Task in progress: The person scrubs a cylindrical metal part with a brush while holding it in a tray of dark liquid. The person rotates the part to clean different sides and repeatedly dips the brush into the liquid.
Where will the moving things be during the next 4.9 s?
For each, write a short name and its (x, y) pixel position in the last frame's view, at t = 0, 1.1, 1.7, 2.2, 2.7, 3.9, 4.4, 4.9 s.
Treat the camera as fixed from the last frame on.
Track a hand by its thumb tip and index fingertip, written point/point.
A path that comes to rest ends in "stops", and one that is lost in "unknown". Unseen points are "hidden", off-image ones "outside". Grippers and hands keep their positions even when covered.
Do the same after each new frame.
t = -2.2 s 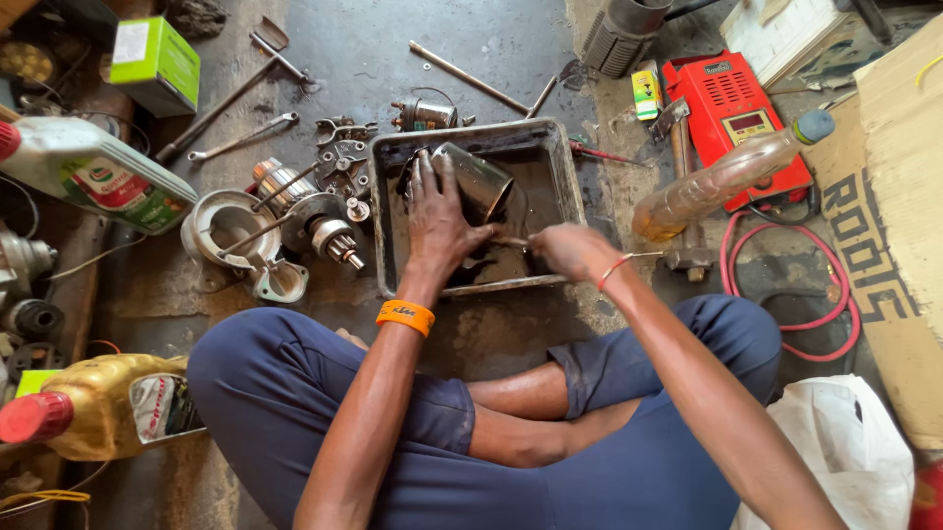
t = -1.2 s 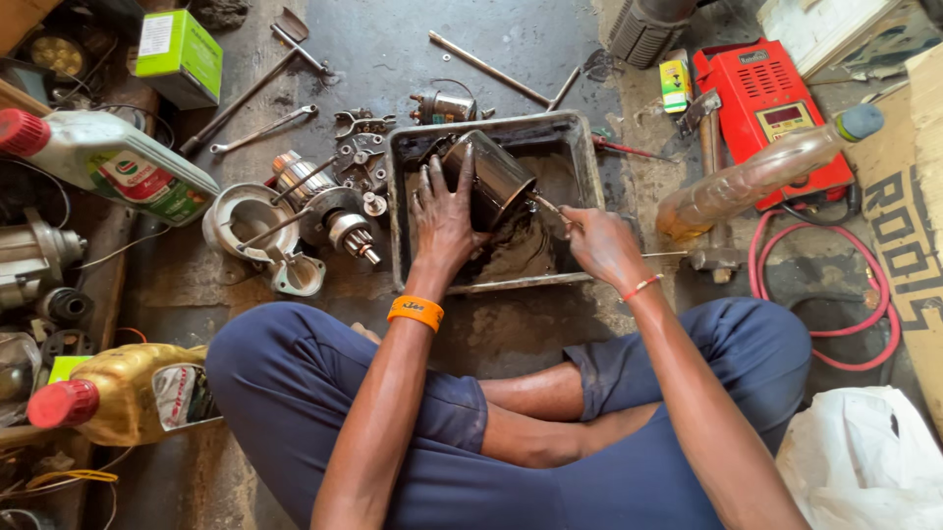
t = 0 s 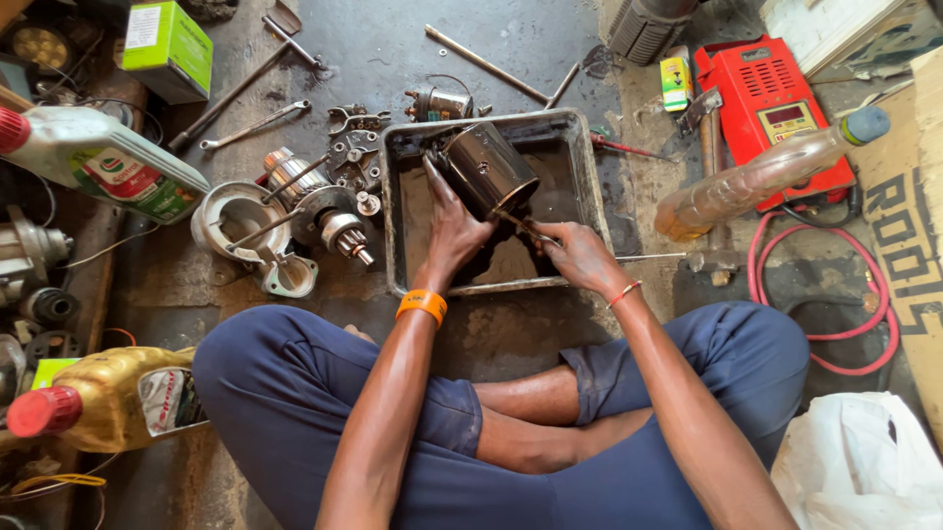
dark cylindrical metal motor housing: (489, 169) (500, 172) (496, 185) (499, 170) (485, 197) (488, 200) (487, 207) (489, 217)
small toothbrush-style brush: (530, 231) (541, 235) (548, 239) (579, 231) (536, 232) hidden (498, 249) (501, 238)
left hand: (510, 209)/(420, 155) (498, 224)/(440, 150) (503, 205)/(444, 148) (468, 173)/(462, 182) (495, 200)/(437, 137) (499, 208)/(463, 166) (498, 212)/(465, 172) (508, 220)/(467, 160)
right hand: (541, 246)/(527, 230) (564, 248)/(547, 227) (569, 254)/(553, 235) (595, 257)/(583, 230) (562, 246)/(548, 232) (534, 263)/(516, 246) (518, 264)/(497, 252) (525, 259)/(521, 257)

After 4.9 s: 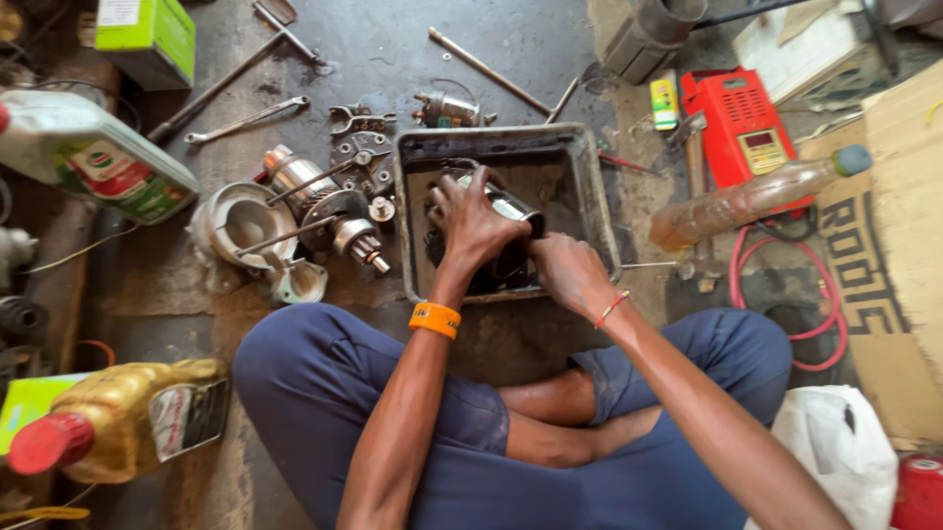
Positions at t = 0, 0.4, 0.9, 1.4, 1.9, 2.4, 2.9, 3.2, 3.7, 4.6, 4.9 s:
small toothbrush-style brush: (519, 245) (521, 236) (518, 250) (516, 263) (523, 258) (548, 261) (558, 265) (515, 251) (510, 235) (502, 228) (500, 226)
left hand: (528, 228)/(487, 166) (510, 195)/(475, 165) (510, 204)/(482, 160) (528, 233)/(503, 175) (516, 216)/(499, 165) (503, 202)/(504, 164) (500, 196)/(499, 165) (504, 194)/(495, 160) (504, 195)/(488, 160) (506, 198)/(493, 164) (516, 202)/(506, 163)
right hand: (539, 265)/(534, 263) (540, 249)/(527, 239) (529, 254)/(523, 250) (545, 266)/(533, 260) (559, 272)/(540, 260) (565, 268)/(543, 253) (584, 277)/(566, 262) (540, 269)/(526, 253) (526, 263)/(517, 254) (520, 249)/(517, 245) (520, 251)/(521, 246)

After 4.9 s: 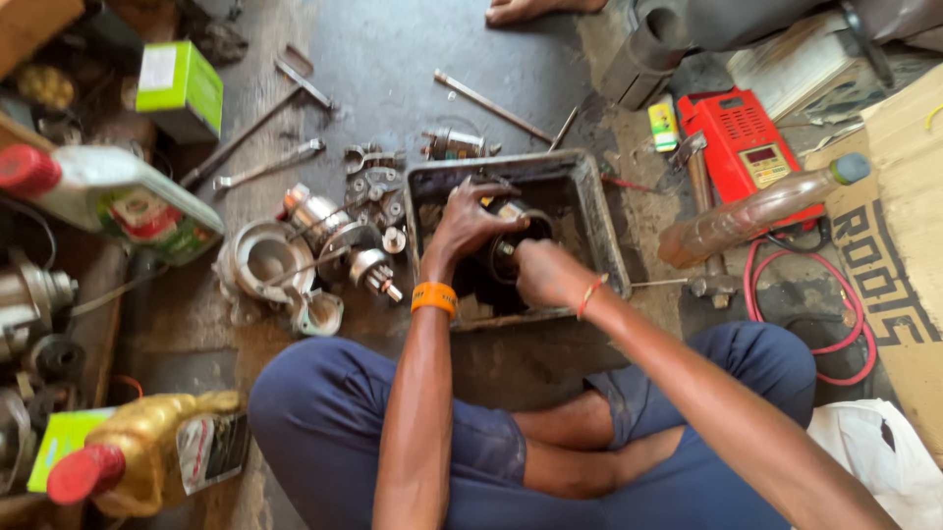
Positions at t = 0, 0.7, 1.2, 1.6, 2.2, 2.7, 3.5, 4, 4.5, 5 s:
small toothbrush-style brush: (511, 250) (511, 255) (522, 255) (531, 255) (544, 256) (545, 259) (534, 289) (562, 263) (555, 270) (554, 247)
left hand: (525, 226)/(515, 191) (526, 221)/(513, 186) (526, 220)/(511, 186) (525, 220)/(509, 185) (525, 215)/(501, 182) (521, 210)/(496, 182) (512, 211)/(494, 183) (520, 219)/(497, 180) (520, 200)/(494, 168) (518, 202)/(488, 167)
right hand: (531, 274)/(532, 269) (530, 273)/(527, 269) (526, 267)/(529, 259) (528, 270)/(523, 261) (558, 294)/(539, 270) (560, 292)/(542, 268) (559, 310)/(546, 289) (576, 282)/(556, 266) (579, 282)/(570, 273) (574, 255)/(559, 240)

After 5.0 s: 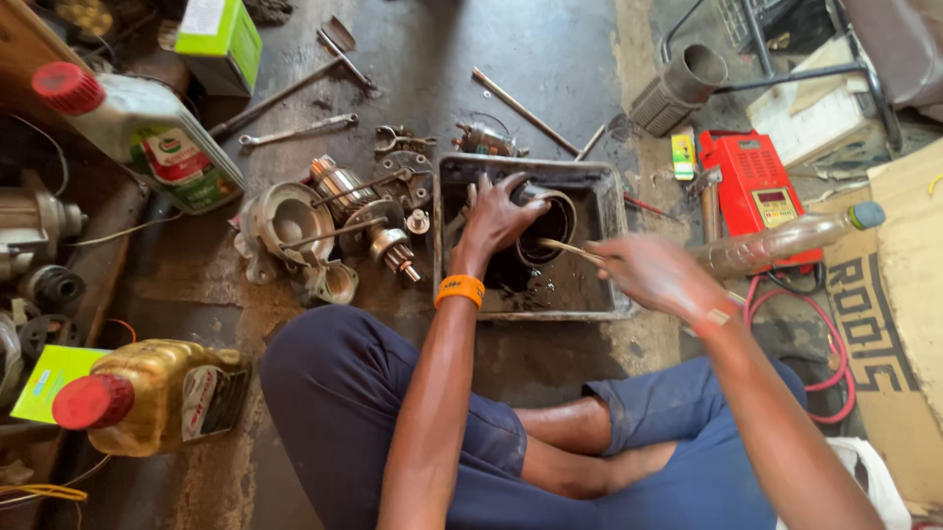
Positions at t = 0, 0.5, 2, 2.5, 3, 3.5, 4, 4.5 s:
small toothbrush-style brush: (581, 253) (550, 251) hidden (543, 256) (527, 271) (527, 269) (526, 267) (540, 256)
left hand: (549, 206)/(521, 170) (552, 216)/(530, 176) (550, 223)/(534, 182) stops
right hand: (600, 263)/(586, 248) (566, 261)/(553, 253) (545, 261)/(531, 260) (564, 275)/(560, 273) (543, 281)/(535, 273) (547, 280)/(532, 269) (555, 284)/(545, 277) (555, 279)/(552, 278)

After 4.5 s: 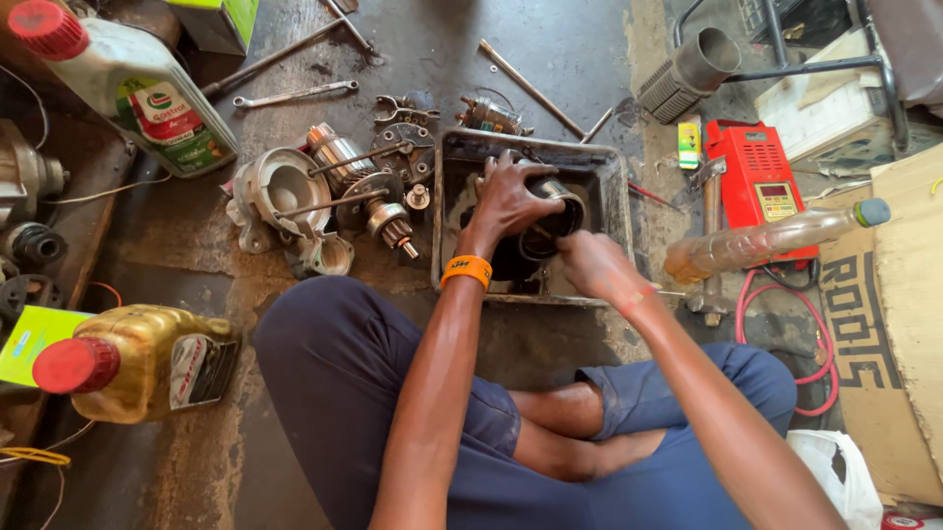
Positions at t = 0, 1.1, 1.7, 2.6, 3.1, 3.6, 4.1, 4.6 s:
small toothbrush-style brush: (551, 237) (572, 268) (584, 241) (548, 242) (553, 244) (558, 246) (564, 249) (562, 255)
right hand: (565, 261)/(562, 260) (590, 286)/(574, 267) (612, 264)/(597, 245) (560, 262)/(554, 253) (566, 253)/(554, 241) (561, 250)/(546, 245) (578, 278)/(567, 264) (583, 293)/(568, 268)

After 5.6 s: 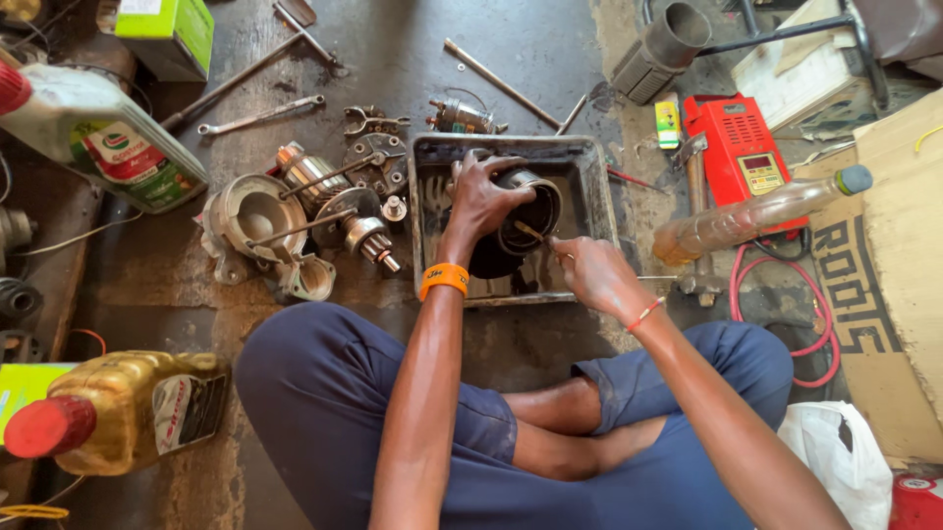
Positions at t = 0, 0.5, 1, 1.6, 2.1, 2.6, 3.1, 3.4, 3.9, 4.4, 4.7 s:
small toothbrush-style brush: (545, 240) (544, 237) (529, 247) (526, 241) (546, 276) (578, 238) (538, 232) (545, 240) (556, 253) (531, 238) (528, 237)
left hand: (534, 199)/(521, 161) (538, 199)/(523, 160) (543, 207)/(531, 164) (535, 202)/(524, 161) (540, 196)/(503, 159) (525, 190)/(508, 145) (534, 199)/(515, 154) stops
right hand: (561, 266)/(552, 257) (562, 268)/(556, 263) (546, 260)/(532, 251) (550, 259)/(538, 249) (573, 287)/(558, 276) (615, 265)/(589, 238) (563, 245)/(550, 238) (556, 245)/(543, 240) (561, 253)/(550, 255) (560, 251)/(557, 252) (557, 250)/(549, 251)

